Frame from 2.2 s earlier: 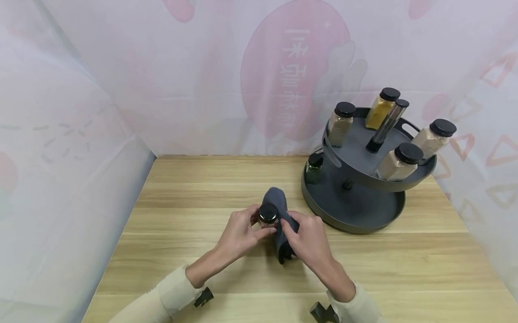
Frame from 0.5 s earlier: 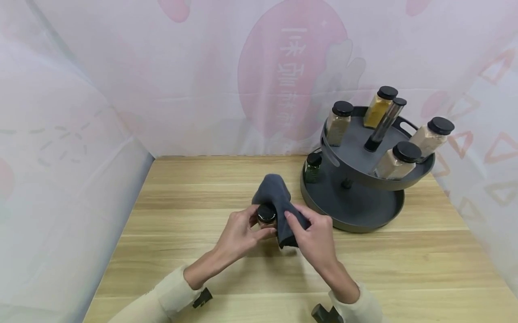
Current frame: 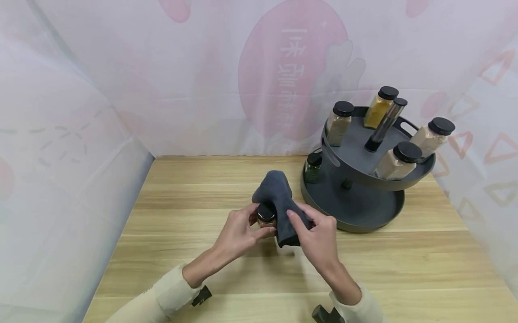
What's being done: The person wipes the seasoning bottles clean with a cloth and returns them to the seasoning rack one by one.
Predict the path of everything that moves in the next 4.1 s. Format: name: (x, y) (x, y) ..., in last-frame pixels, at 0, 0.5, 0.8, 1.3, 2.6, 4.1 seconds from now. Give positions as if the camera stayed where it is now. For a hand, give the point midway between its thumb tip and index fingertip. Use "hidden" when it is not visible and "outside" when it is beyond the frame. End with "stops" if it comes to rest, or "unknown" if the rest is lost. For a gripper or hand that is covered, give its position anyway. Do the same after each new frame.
small glass jar of brown spice with black lid: (266, 216) (266, 214) (267, 215) (267, 215) (260, 226) (257, 227)
dark gray cloth: (281, 205) (282, 213) (281, 205) (281, 202) (284, 218) (287, 219)
left hand: (265, 221) (265, 217) (266, 219) (267, 219) (259, 228) (254, 227)
right hand: (280, 208) (277, 210) (278, 208) (280, 206) (287, 209) (292, 210)

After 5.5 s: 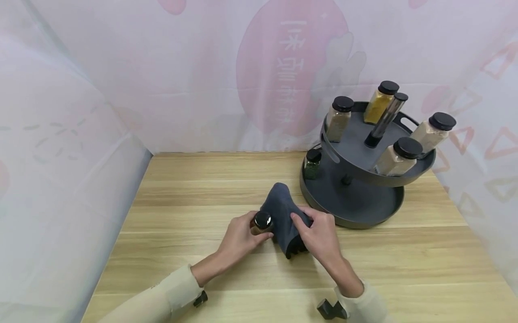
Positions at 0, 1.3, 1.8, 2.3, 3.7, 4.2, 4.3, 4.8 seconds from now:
dark gray cloth: (283, 218) (277, 220) (275, 227) (274, 229) (275, 206) (276, 229) (275, 228) (282, 222)
right hand: (286, 210) (270, 215) (269, 218) (269, 221) (273, 210) (270, 223) (271, 221) (284, 213)

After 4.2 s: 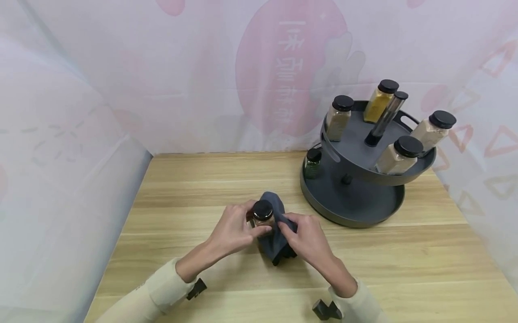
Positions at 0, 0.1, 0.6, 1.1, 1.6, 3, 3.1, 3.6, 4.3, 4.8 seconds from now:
small glass jar of brown spice with black lid: (262, 215) (261, 215) (257, 221) (254, 225) (252, 226) (258, 225) (258, 226) (254, 226) (260, 210) (260, 203)
dark gray cloth: (277, 229) (276, 228) (284, 222) (288, 223) (288, 223) (288, 225) (287, 225) (287, 224) (290, 197) (293, 192)
left hand: (261, 218) (260, 218) (256, 225) (252, 228) (252, 229) (252, 225) (251, 225) (250, 223) (248, 208) (248, 203)
right hand: (271, 223) (272, 221) (285, 213) (293, 213) (294, 213) (292, 215) (292, 215) (293, 215) (292, 200) (293, 201)

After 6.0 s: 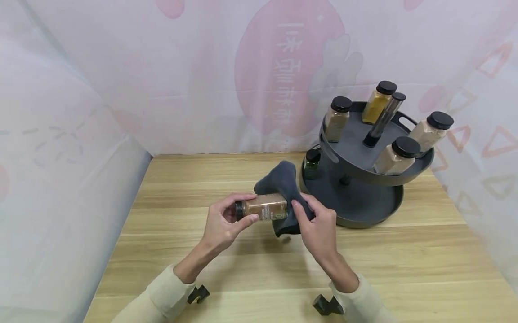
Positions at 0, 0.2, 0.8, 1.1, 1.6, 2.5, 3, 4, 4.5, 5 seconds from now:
small glass jar of brown spice with black lid: (262, 208) (257, 207) (256, 211) (252, 214) (245, 233) (250, 244) stops
dark gray cloth: (287, 193) (284, 197) (269, 203) (266, 197) (259, 174) (255, 156) (249, 172) (257, 187) stops
left hand: (249, 207) (246, 206) (243, 210) (240, 213) (240, 231) (246, 244) (246, 246) (251, 248) (248, 249) (247, 252)
right hand: (285, 199) (285, 200) (276, 198) (271, 187) (263, 160) (256, 144) (253, 168) (251, 202) (252, 205) (266, 205)

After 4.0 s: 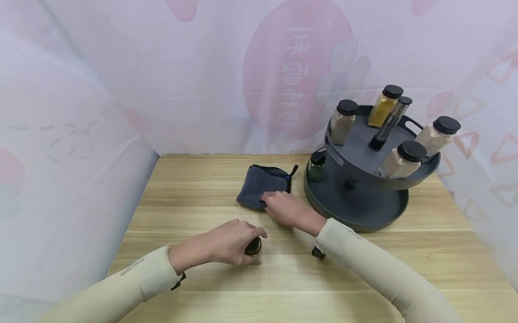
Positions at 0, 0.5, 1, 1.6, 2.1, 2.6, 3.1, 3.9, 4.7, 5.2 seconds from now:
small glass jar of brown spice with black lid: (253, 248) (252, 247) (252, 247) (252, 247) (258, 223) (284, 196) (313, 182) (329, 189) (325, 192) (325, 192)
left hand: (255, 248) (252, 249) (250, 252) (251, 252) (255, 232) (279, 202) (307, 187) (324, 192) (317, 198) (318, 198)
right hand: (256, 203) (257, 206) (270, 206) (311, 208) (333, 220) (339, 223) stops

